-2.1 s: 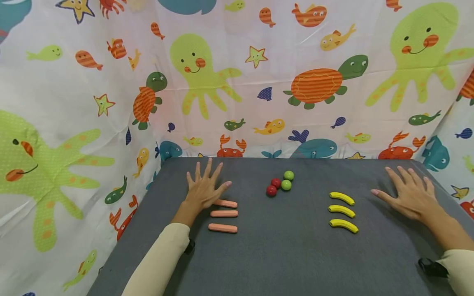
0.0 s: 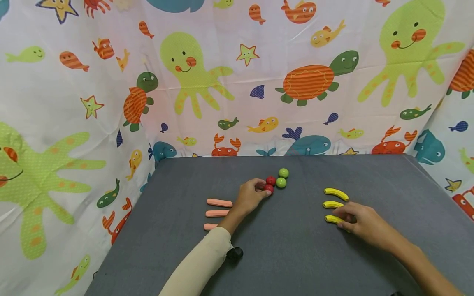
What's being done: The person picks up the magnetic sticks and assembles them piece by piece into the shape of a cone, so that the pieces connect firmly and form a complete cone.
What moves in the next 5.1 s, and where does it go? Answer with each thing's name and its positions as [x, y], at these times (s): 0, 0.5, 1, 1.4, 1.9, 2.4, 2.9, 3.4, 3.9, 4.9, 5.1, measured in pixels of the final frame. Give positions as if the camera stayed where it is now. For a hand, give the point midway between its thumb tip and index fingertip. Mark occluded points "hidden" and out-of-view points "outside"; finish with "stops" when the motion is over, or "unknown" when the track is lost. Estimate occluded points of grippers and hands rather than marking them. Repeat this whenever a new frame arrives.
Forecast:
red magnetic ball: [268, 189] [266, 190] [267, 194] [270, 201] [274, 209] [278, 208] [281, 212] [284, 214] [285, 216] [289, 214] [292, 214]
curved yellow magnetic stick: [338, 220] [337, 220] [328, 216] [317, 212] [308, 206] [300, 209] [299, 213] [302, 219] [303, 223] [296, 229] [293, 229]
left hand: [269, 187] [269, 187] [271, 192] [274, 199] [278, 207] [282, 207] [285, 210] [284, 212] [285, 214] [292, 222] [293, 227]
right hand: [335, 220] [333, 221] [323, 217] [313, 213] [303, 207] [296, 210] [296, 213] [297, 217] [297, 220] [290, 211] [290, 213]

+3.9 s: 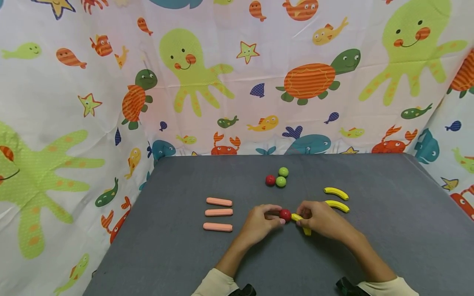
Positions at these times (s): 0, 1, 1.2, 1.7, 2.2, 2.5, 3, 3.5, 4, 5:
red magnetic ball: [285, 215] [289, 213] [292, 213] [294, 217] [291, 222] [288, 226] stops
curved yellow magnetic stick: [303, 223] [296, 229] [293, 229] [284, 229] [277, 226] hidden hidden hidden hidden hidden
left hand: [285, 213] [292, 221] [293, 227] [285, 225] [289, 224] stops
right hand: [297, 219] [290, 211] [290, 213] [292, 214] [290, 220] [290, 219] [306, 199] [323, 193] [327, 197] [329, 206]

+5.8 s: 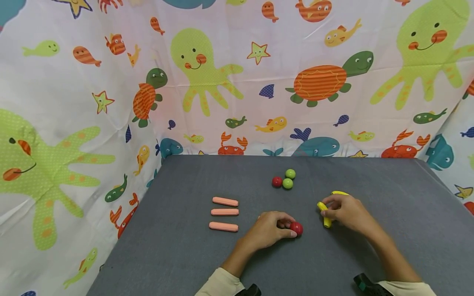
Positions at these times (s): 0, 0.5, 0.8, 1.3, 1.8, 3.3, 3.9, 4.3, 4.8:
red magnetic ball: [296, 229] [297, 230] [298, 231] [297, 231] [298, 231] [314, 231] stops
curved yellow magnetic stick: hidden hidden hidden hidden [282, 230] [311, 248] stops
curved yellow magnetic stick: [326, 214] [315, 216] [311, 217] [310, 218] [310, 219] [306, 214] stops
left hand: [297, 227] [298, 228] [299, 229] [299, 229] [295, 229] [302, 250] [305, 247] [294, 219] [278, 185]
right hand: [322, 209] [311, 210] [308, 210] [306, 211] [306, 212] [306, 212] [305, 213] [306, 216] [306, 216]

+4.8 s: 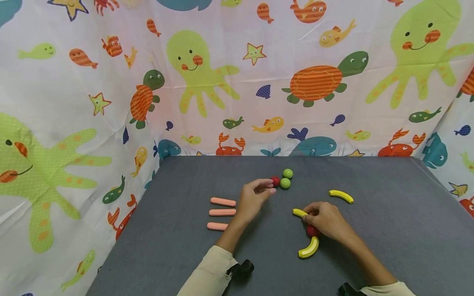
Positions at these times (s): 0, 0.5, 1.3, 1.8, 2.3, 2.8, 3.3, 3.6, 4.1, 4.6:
red magnetic ball: [276, 182] [276, 182] [275, 181] [274, 182] [271, 184] [281, 197] [286, 202] [289, 204] stops
left hand: [275, 185] [274, 177] [278, 179] [277, 181] [275, 182] [285, 196] [290, 201] [292, 203] [292, 203] [298, 227]

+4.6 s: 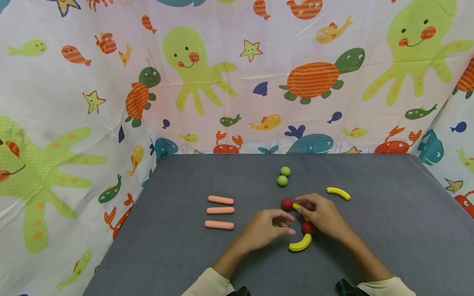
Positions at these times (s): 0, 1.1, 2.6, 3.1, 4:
red magnetic ball: [307, 229] [300, 235] [272, 228] [270, 228] hidden
red magnetic ball: [287, 205] [298, 205] [300, 217] [300, 221] [297, 222]
curved yellow magnetic stick: [302, 245] [282, 238] [261, 217] [261, 218] [257, 213]
curved yellow magnetic stick: [300, 208] [307, 223] [290, 233] stops
left hand: [296, 225] [279, 230] [264, 207] [268, 204] [290, 229]
right hand: [297, 205] [299, 205] [298, 217] [300, 215] [331, 186]

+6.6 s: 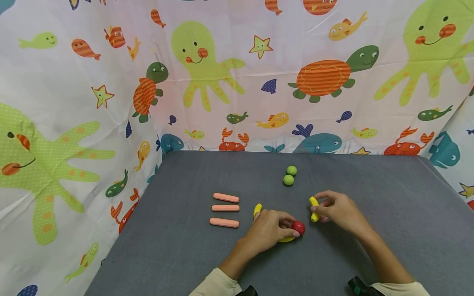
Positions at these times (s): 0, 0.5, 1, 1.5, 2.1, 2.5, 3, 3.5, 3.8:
red magnetic ball: hidden hidden hidden [274, 231] [278, 230] [282, 231] [288, 237] stops
red magnetic ball: [298, 228] [298, 228] [299, 229] [304, 229] [310, 228] [314, 228] [317, 228] [319, 231] [320, 233]
curved yellow magnetic stick: [257, 211] [257, 212] [257, 212] [262, 214] [267, 217] [272, 218] [281, 220] stops
curved yellow magnetic stick: [287, 239] [287, 240] [287, 240] [289, 238] [296, 238] [301, 238] [308, 242] stops
left hand: [300, 227] [300, 228] [300, 228] [288, 214] [271, 209] [276, 211] [285, 215] stops
right hand: [312, 204] [306, 207] [304, 207] [309, 208] [311, 208] [312, 209] [310, 210] stops

